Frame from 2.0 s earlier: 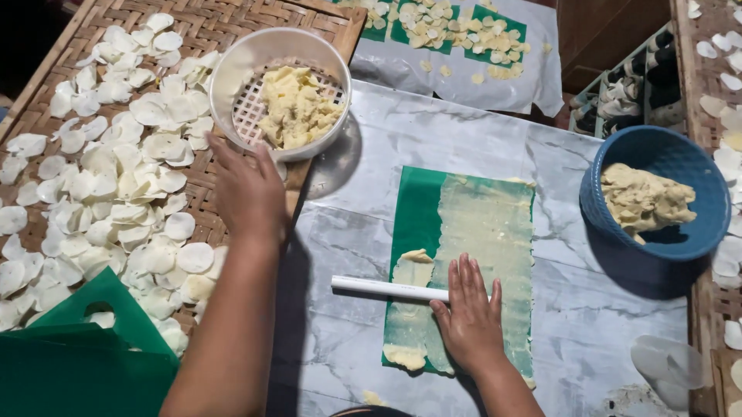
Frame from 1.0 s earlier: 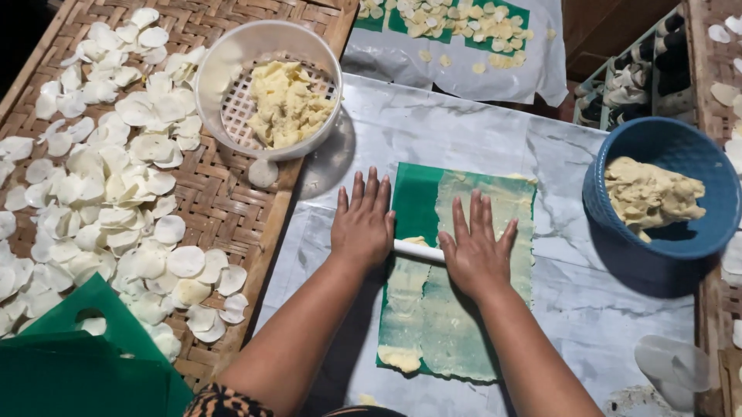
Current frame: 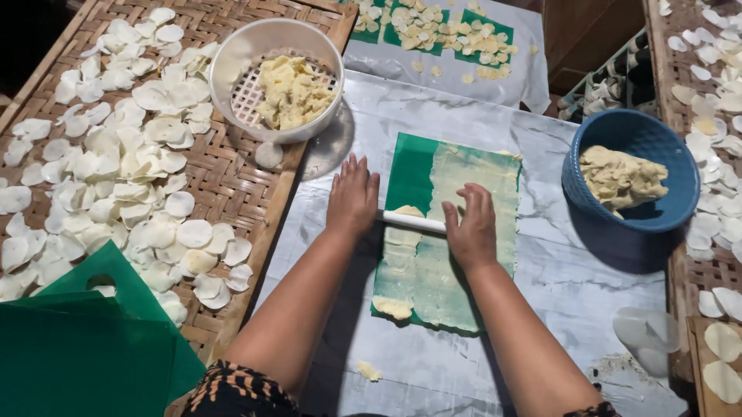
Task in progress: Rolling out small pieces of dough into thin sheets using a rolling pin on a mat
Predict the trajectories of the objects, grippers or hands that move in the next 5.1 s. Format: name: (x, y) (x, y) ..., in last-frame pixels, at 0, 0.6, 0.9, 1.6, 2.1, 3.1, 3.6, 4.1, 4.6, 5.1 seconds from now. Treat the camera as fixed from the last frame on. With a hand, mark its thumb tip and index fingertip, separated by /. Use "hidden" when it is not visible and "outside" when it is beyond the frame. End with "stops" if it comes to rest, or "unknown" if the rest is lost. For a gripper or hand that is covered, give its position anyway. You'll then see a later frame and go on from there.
white rolling pin: (417, 222) (421, 217) (445, 249) (445, 301) (441, 288) (442, 306) (440, 369) (439, 334) (438, 326) (444, 314)
green mat with flattened dough: (448, 233) (454, 248) (443, 280) (455, 326) (455, 316) (457, 329) stops
left hand: (378, 176)/(364, 160) (413, 325)/(421, 287) (404, 364)/(411, 322) (401, 285)/(401, 252) (401, 250)/(390, 218) (405, 304)/(405, 285) (384, 358)/(404, 325) (407, 290)/(399, 250) (415, 275)/(402, 236) (419, 287)/(410, 249)
right hand: (442, 205)/(457, 195) (465, 233)/(459, 231) (472, 285)/(480, 272) (465, 322)/(463, 298) (464, 280)/(471, 252) (462, 319)/(467, 305) (459, 389)/(468, 350) (460, 314)/(482, 280) (460, 292)/(477, 261) (462, 309)/(483, 282)

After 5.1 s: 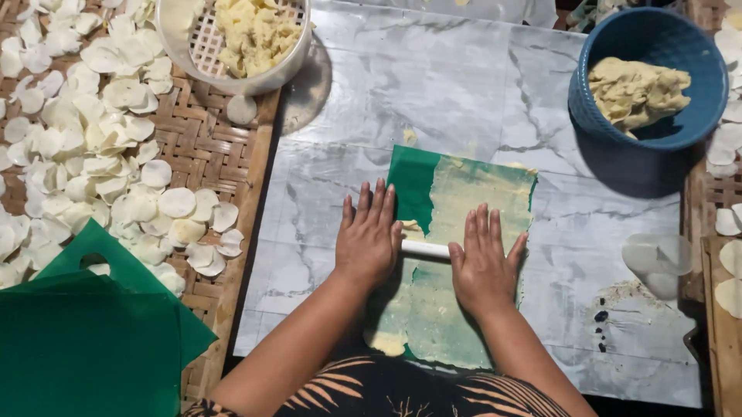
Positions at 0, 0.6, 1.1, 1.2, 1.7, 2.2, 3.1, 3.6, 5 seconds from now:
white rolling pin: (431, 249) (435, 230) (435, 238) (436, 230) (440, 198) (430, 188) (434, 224) (436, 192) (451, 174)
left hand: (403, 224)/(392, 188) (408, 176)/(388, 140) (392, 232)/(383, 195) (395, 212)/(383, 179) (402, 142)/(387, 108) (371, 102)/(368, 86) (403, 193)/(393, 159) (407, 139)/(389, 106) (327, 234)/(342, 204)
right hand: (450, 243)/(471, 215) (452, 197)/(475, 166) (435, 249)/(454, 214) (437, 230)/(455, 199) (447, 166)/(466, 130) (459, 175)/(465, 175) (438, 217)/(451, 184) (441, 160)/(460, 130) (463, 188)/(466, 172)

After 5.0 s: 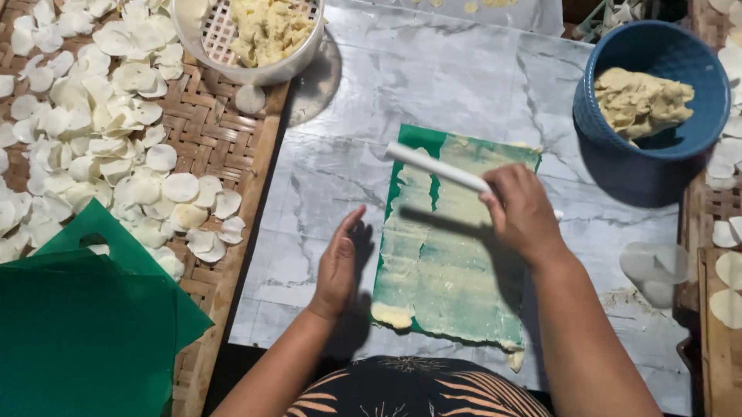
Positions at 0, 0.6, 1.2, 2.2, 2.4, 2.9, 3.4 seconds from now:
white rolling pin: (470, 181) (447, 279) (458, 265) (449, 287) (445, 305) (444, 337) (465, 284)
left hand: (342, 239)/(358, 207) (413, 223)/(393, 187) (418, 231)/(419, 194) (407, 222)/(386, 186) (404, 256)/(391, 217) (394, 321)/(379, 281) (420, 362)/(425, 331)
right hand: (481, 197)/(485, 180) (464, 241)/(471, 214) (471, 268)/(466, 255) (478, 239)/(495, 210) (473, 269)/(487, 236) (469, 348)/(470, 327) (491, 321)/(496, 301)

